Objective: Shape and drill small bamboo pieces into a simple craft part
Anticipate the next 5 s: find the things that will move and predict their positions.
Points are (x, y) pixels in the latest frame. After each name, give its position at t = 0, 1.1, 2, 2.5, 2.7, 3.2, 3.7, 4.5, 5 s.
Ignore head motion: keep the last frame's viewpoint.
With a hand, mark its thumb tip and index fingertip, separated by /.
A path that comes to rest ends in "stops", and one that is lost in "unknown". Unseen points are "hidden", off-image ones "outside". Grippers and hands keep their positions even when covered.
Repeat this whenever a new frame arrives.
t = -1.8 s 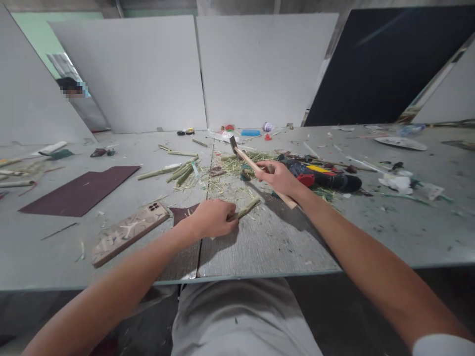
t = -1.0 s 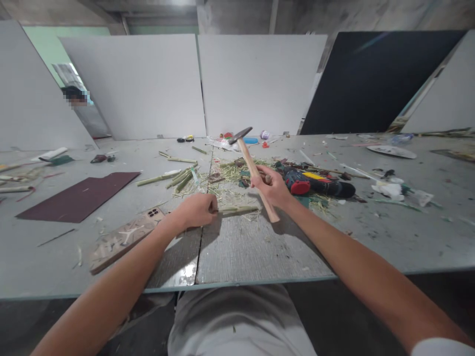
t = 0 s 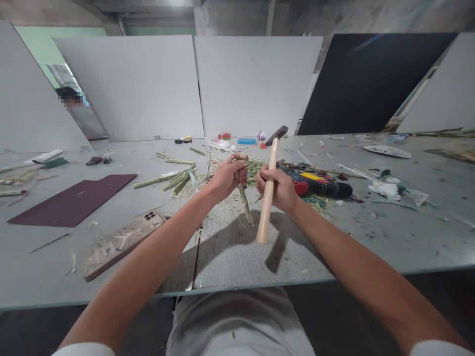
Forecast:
wooden-handled hammer: (270, 180) (284, 150) (261, 160) (260, 160) (261, 159) (262, 160) (254, 165) (252, 170) (247, 177)
short green bamboo piece: (243, 198) (235, 194) (229, 193) (230, 191) (228, 192) (221, 193) (221, 195) (215, 196) (225, 205)
slim wooden-handled carving knife: (242, 160) (261, 168) (252, 161) (249, 161) (249, 162) (249, 162) (239, 172) stops
left hand: (246, 163)/(244, 160) (251, 181)/(255, 188) (244, 174)/(245, 183) (240, 169)/(243, 176) (242, 172)/(243, 180) (234, 175)/(240, 166) (228, 161)/(227, 161) (246, 174)/(237, 175) (231, 153)/(232, 165)
right hand: (263, 173)/(267, 178) (284, 124)/(284, 137) (243, 167)/(247, 167) (240, 167)/(244, 172) (239, 167)/(243, 171) (239, 166)/(245, 175) (231, 172)/(236, 175) (234, 180)/(238, 181) (225, 188)/(231, 187)

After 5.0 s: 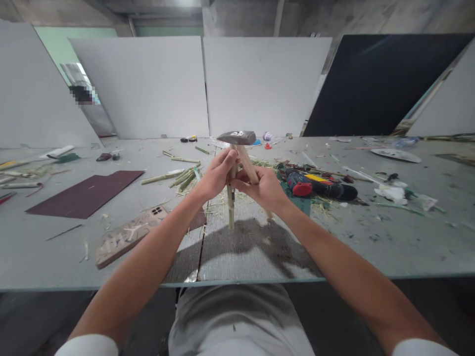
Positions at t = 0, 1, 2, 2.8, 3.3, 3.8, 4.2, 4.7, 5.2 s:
wooden-handled hammer: (252, 175) (259, 176) (242, 187) (239, 185) (270, 205) (267, 195) (270, 193) (265, 198) (265, 198)
short green bamboo piece: (231, 200) (237, 209) (219, 218) (219, 218) (219, 218) (219, 218) (218, 220) (234, 189) (234, 179)
slim wooden-handled carving knife: (244, 169) (240, 170) (234, 188) (211, 178) (222, 219) (217, 176) (214, 180) (210, 186) (206, 190)
left hand: (237, 152)/(238, 163) (233, 169)/(227, 177) (224, 176)/(230, 179) (214, 186)/(212, 190) (233, 217)/(220, 224) (218, 182)/(219, 183) (228, 200)/(220, 201) (226, 197)/(224, 197) (213, 183)/(214, 177)
right hand: (231, 185)/(236, 184) (244, 181)/(252, 187) (236, 193)/(238, 197) (239, 188)/(246, 188) (275, 208)/(269, 210) (266, 197)/(264, 201) (266, 197)/(268, 198) (256, 197)/(254, 183) (259, 181)/(258, 183)

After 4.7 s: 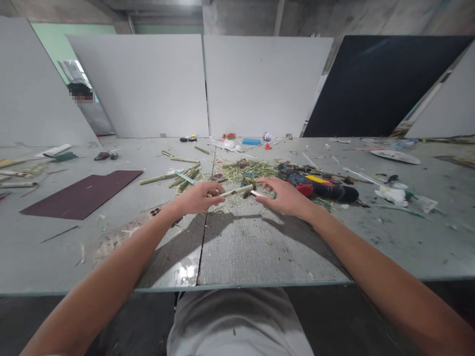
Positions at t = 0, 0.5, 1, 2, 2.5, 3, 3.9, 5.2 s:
wooden-handled hammer: (269, 199) (269, 199) (269, 199) (269, 199) (269, 199) (269, 199) (289, 199) (245, 179)
short green bamboo piece: (236, 191) (236, 180) (231, 180) (222, 187) (183, 123) (204, 150) (232, 188) (225, 206)
red and black cordless drill: (321, 189) (321, 189) (321, 189) (321, 189) (321, 189) (314, 178) (321, 184) (278, 111)
left hand: (227, 198)/(225, 198) (213, 184)/(214, 178) (210, 176)/(211, 174) (215, 178)/(217, 177) (170, 130)/(172, 127) unknown
right hand: (257, 198)/(255, 183) (261, 182)/(259, 184) (256, 187)/(257, 184) (248, 193)/(246, 193) (253, 171)/(251, 166) (303, 192)/(292, 173) (282, 210)/(288, 212) (299, 83)/(290, 82)

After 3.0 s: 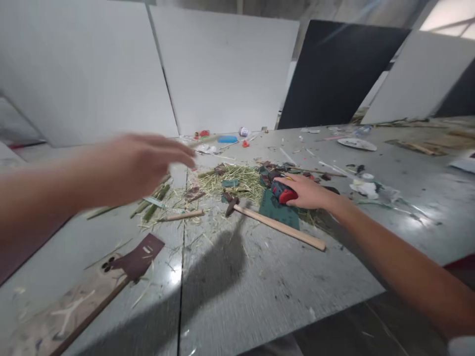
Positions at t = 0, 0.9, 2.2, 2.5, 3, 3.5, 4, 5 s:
wooden-handled hammer: (275, 223) (273, 233) (225, 216) stops
short green bamboo piece: (163, 181) (211, 219) (206, 241) stops
red and black cordless drill: (301, 190) (312, 201) (263, 138) (124, 181) (84, 202) (82, 206) (62, 240) (62, 240)
green-backed maroon sandpaper sheet: (278, 211) (278, 211) (278, 211) (278, 211) (278, 211) (280, 210) (316, 146) (237, 248)
yellow and black utility knife: (310, 195) (310, 195) (310, 195) (310, 195) (310, 195) (310, 195) (310, 195) (338, 161)
right hand: (289, 202)/(276, 182) (273, 236)/(280, 235) (290, 93)/(274, 88) (257, 196)/(251, 172) (289, 231)/(284, 206) (287, 219)/(284, 194) (319, 162)/(318, 161) (336, 164)/(336, 159)

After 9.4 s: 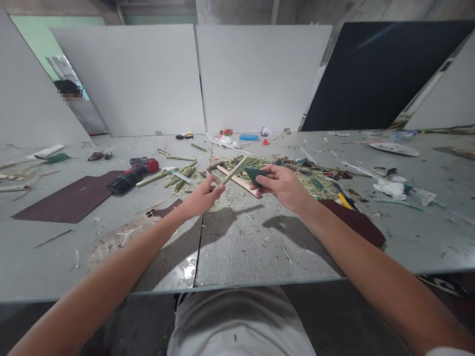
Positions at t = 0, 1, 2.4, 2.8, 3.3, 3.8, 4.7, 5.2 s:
short green bamboo piece: (231, 174) (242, 184) (239, 188) (236, 185) (239, 186) (237, 186) (242, 189) (242, 186)
small triangular sandpaper piece: (255, 175) (235, 198) (234, 196) (238, 192) (232, 209) (233, 192) (232, 196) (243, 177)
left hand: (225, 187)/(221, 189) (237, 207)/(231, 212) (233, 218)/(234, 211) (231, 218)/(233, 210) (231, 218)/(233, 210) (235, 219)/(229, 214) (236, 215)/(229, 216) (234, 203)/(226, 216)
right hand: (256, 177)/(258, 174) (234, 189)/(243, 201) (229, 198)/(238, 203) (228, 198)/(236, 205) (229, 195)/(236, 201) (236, 190)/(243, 203) (236, 186)/(248, 201) (241, 183)/(253, 198)

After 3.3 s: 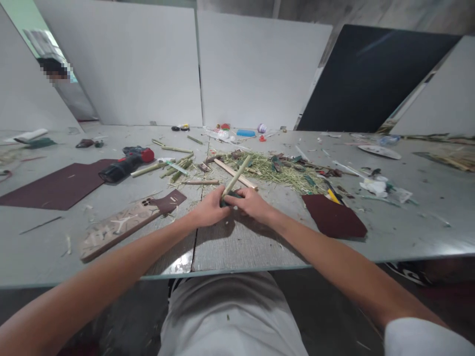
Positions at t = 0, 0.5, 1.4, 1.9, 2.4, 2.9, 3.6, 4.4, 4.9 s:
small triangular sandpaper piece: (229, 199) (230, 182) (229, 187) (241, 168) (240, 166) (244, 161) (243, 162) (228, 191) (230, 183)
left hand: (228, 208)/(229, 200) (231, 209)/(225, 204) (233, 205)/(225, 206) (231, 193)/(223, 205) stops
right hand: (227, 185)/(233, 192) (234, 180)/(240, 194) (234, 176)/(245, 192) (239, 173)/(250, 189) stops

